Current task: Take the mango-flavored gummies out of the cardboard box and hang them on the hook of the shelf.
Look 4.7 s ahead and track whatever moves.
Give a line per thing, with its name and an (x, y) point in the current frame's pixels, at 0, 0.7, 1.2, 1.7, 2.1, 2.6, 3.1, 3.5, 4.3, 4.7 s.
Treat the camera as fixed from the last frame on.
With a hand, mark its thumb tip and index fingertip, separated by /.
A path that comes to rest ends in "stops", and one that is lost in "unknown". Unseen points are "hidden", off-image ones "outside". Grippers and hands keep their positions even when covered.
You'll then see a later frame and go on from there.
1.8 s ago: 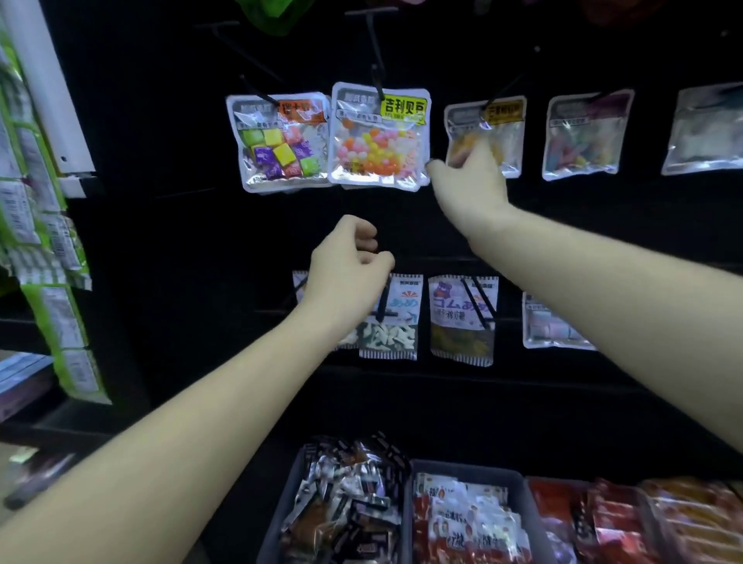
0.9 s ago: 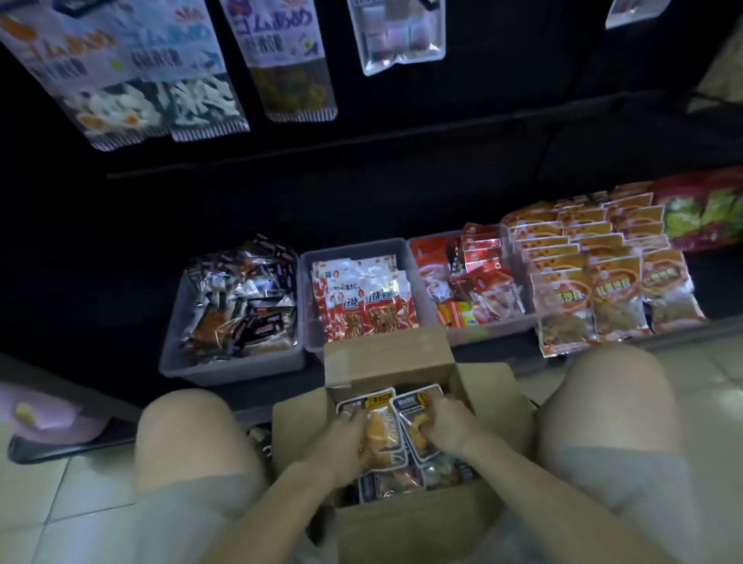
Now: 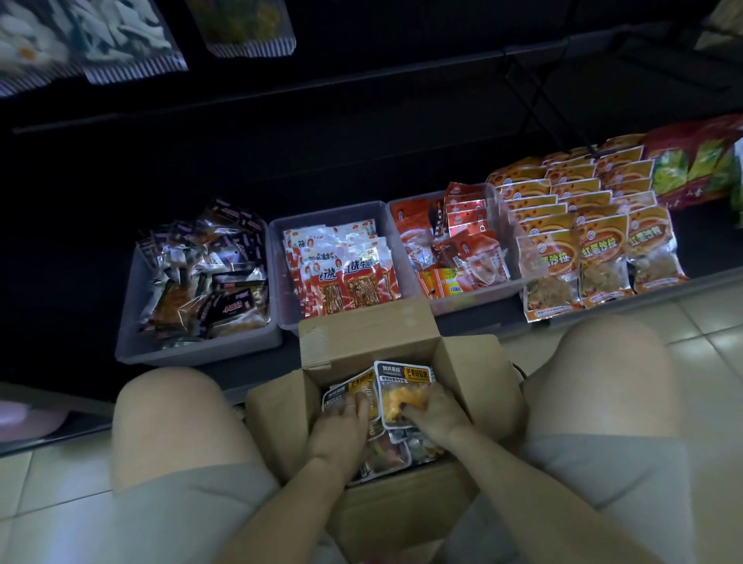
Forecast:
mango gummy pouch with orange label: (404, 393) (401, 396) (403, 392) (423, 378) (403, 390) (422, 385) (434, 379) (426, 385) (438, 361) (410, 389)
mango gummy pouch with orange label: (355, 404) (351, 402) (348, 398) (341, 363) (368, 391) (375, 406) (378, 379) (368, 381) (303, 353) (329, 358)
mango gummy pouch with orange label: hidden hidden hidden (347, 373) (352, 388) (358, 408) (365, 429) (362, 438) (321, 402) (328, 416)
white coconut gummy pouch with blue label: hidden hidden hidden (419, 423) (397, 436) (423, 440) (423, 436) (424, 442) (408, 392) (405, 338)
left hand: (365, 437)/(358, 388) (344, 421)/(356, 385) (357, 418)/(359, 378) (337, 391)/(328, 354) (367, 445)/(362, 383) (394, 460)/(375, 385) (363, 391)/(349, 383) (346, 377)/(347, 378) (282, 360)/(287, 361) (315, 362)/(316, 353)
right hand: (402, 408)/(420, 398) (394, 413)/(403, 411) (398, 417)/(405, 404) (417, 401)/(423, 378) (397, 377)/(379, 376) (394, 416)/(379, 390) (402, 402)/(386, 382) (390, 402)/(388, 380) (444, 353)/(425, 362) (409, 379)/(413, 358)

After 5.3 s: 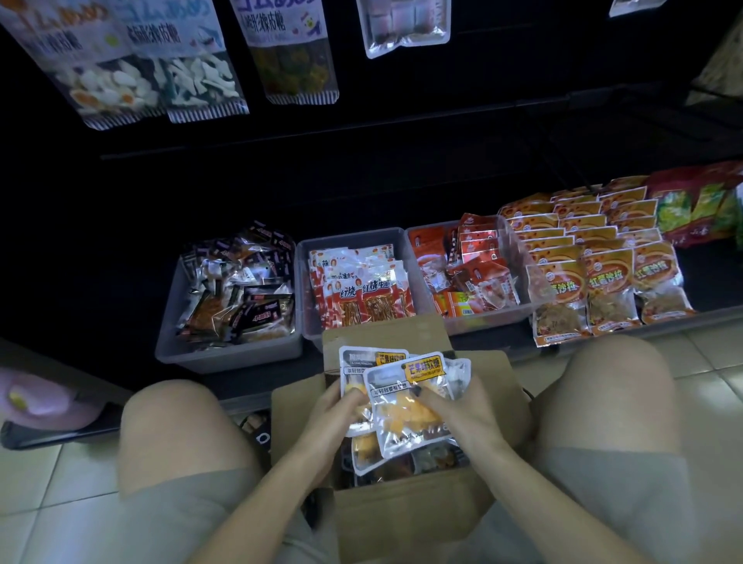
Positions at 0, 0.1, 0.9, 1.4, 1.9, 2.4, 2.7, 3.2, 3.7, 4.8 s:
mango gummy pouch with orange label: (409, 404) (405, 407) (390, 328) (467, 243) outside outside outside outside outside outside
mango gummy pouch with orange label: (365, 374) (360, 376) (358, 277) (436, 152) outside outside outside outside outside outside
mango gummy pouch with orange label: (368, 449) (371, 458) (383, 389) (440, 316) outside outside outside outside outside outside
white coconut gummy pouch with blue label: (457, 376) (452, 376) (497, 295) (557, 189) outside hidden hidden hidden outside outside
left hand: (364, 399)/(377, 388) (379, 397)/(383, 381) (372, 311)/(379, 311) (450, 218)/(455, 206) outside outside outside outside outside outside
right hand: (408, 389)/(433, 370) (402, 395)/(429, 377) (513, 300)/(500, 288) (539, 229)/(520, 206) outside unknown

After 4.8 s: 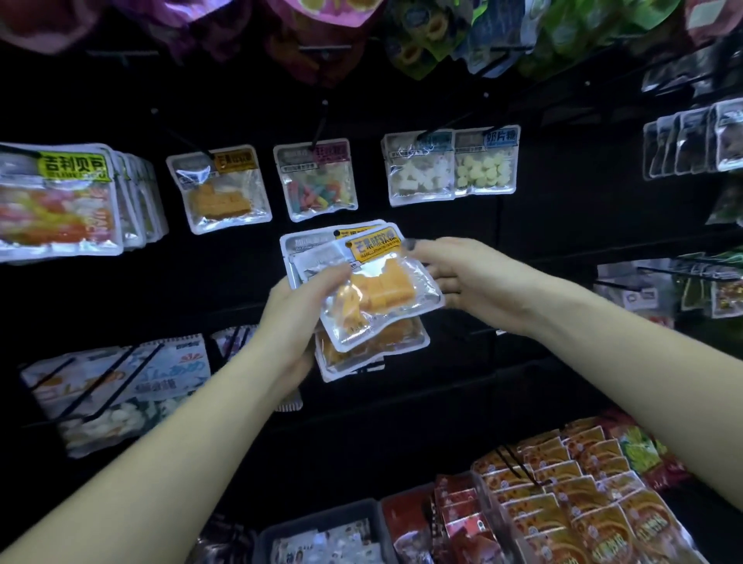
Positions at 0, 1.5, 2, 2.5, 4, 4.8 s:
mango gummy pouch with orange label: (369, 286) (32, 180) (133, 192) (132, 178) stops
mango gummy pouch with orange label: (319, 242) (98, 290) (97, 297) (131, 289) (175, 174) (213, 186)
mango gummy pouch with orange label: (371, 347) (91, 374) (86, 382) (117, 371) (111, 351) (137, 352)
left hand: (351, 270)/(354, 271) (42, 256)/(70, 292) (32, 266)/(75, 297) (72, 256)/(111, 297) (88, 262)/(103, 291) (122, 277)/(132, 300)
right hand: (399, 246)/(397, 275) (197, 190)/(220, 177) (215, 196)/(248, 196) (227, 216)/(271, 226) (196, 188)/(201, 163) (211, 195)/(246, 193)

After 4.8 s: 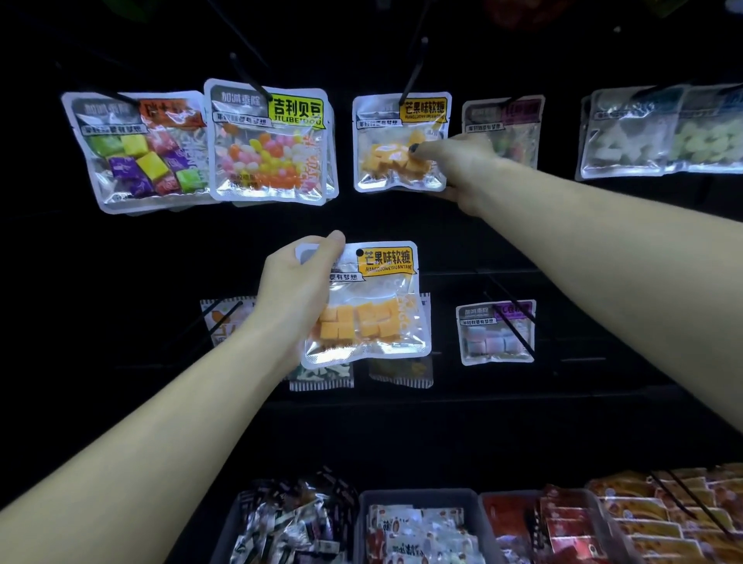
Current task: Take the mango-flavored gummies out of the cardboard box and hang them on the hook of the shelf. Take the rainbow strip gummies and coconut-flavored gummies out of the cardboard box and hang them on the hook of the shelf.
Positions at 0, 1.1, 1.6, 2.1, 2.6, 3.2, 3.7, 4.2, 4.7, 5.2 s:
mango gummy pouch with orange label: (365, 305) (431, 185) (416, 106) (406, 129) (399, 139) stops
left hand: (338, 227)/(346, 251) (336, 195)/(355, 228) (369, 324)/(345, 347) (383, 353)/(344, 360) (384, 351)/(342, 355) (404, 461)/(379, 467) outside outside outside outside
right hand: (403, 152)/(428, 152) (450, 204)/(442, 177) (430, 131)/(428, 110) (411, 141)/(414, 138) (409, 146)/(424, 177) (459, 312)/(476, 301) outside outside outside outside

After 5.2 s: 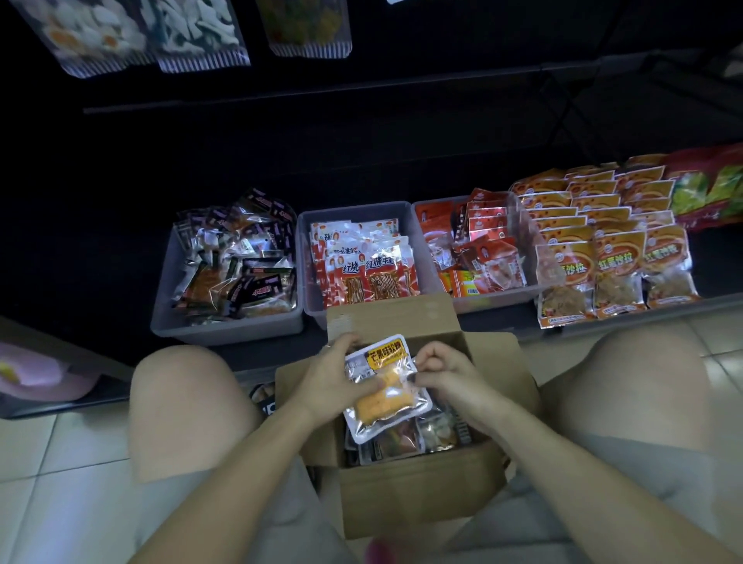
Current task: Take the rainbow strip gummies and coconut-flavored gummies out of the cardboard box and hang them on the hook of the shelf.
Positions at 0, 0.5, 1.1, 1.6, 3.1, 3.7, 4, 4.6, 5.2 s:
mango gummy pouch with orange label: (384, 387) (358, 364) (354, 348) (350, 338) (419, 19) hidden hidden hidden hidden
rainbow strip gummy pouch with pink label: (391, 441) (386, 422) (395, 399) (405, 393) outside outside outside hidden outside
white coconut gummy pouch with blue label: hidden hidden (363, 425) (368, 424) hidden outside outside outside outside
left hand: (382, 383)/(369, 349) (350, 354)/(355, 351) (334, 347)/(341, 335) (325, 336)/(336, 337) outside outside outside outside outside
right hand: (415, 384)/(418, 371) (396, 434)/(411, 409) (415, 393)/(419, 398) (429, 393)/(436, 389) (443, 33)/(407, 21) unknown

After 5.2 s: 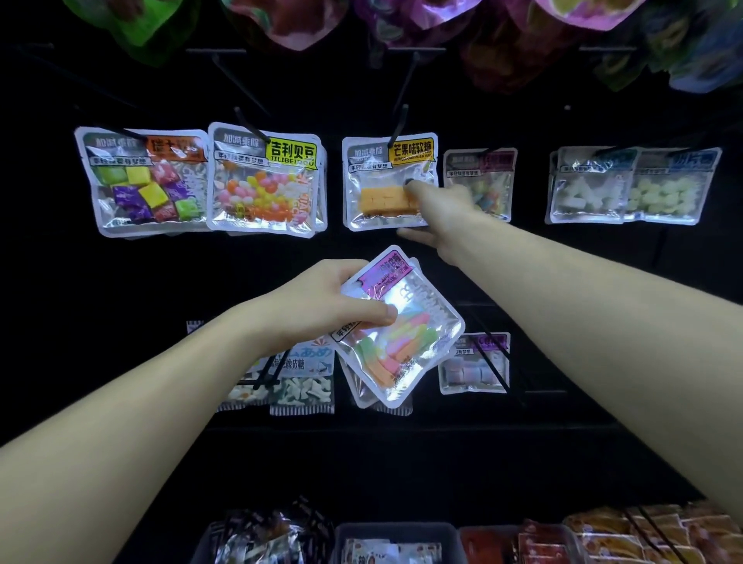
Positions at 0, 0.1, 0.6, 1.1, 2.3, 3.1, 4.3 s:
rainbow strip gummy pouch with pink label: (394, 327) (395, 325) (425, 303) (523, 275) (574, 163) (501, 182) (507, 183)
white coconut gummy pouch with blue label: (362, 390) (363, 389) (388, 363) (446, 320) (486, 296) (473, 304) (637, 292)
left hand: (394, 312)/(395, 303) (396, 311)/(400, 298) (423, 290)/(422, 272) (473, 301)/(441, 288) (486, 283)/(479, 266) (473, 293)/(463, 284) (638, 280)/(615, 254)
right hand: (407, 188)/(417, 197) (404, 192)/(416, 204) (421, 251)/(409, 274) (531, 269)/(516, 265) (571, 170)/(576, 161) (500, 180)/(502, 194) (663, 296)/(643, 270)

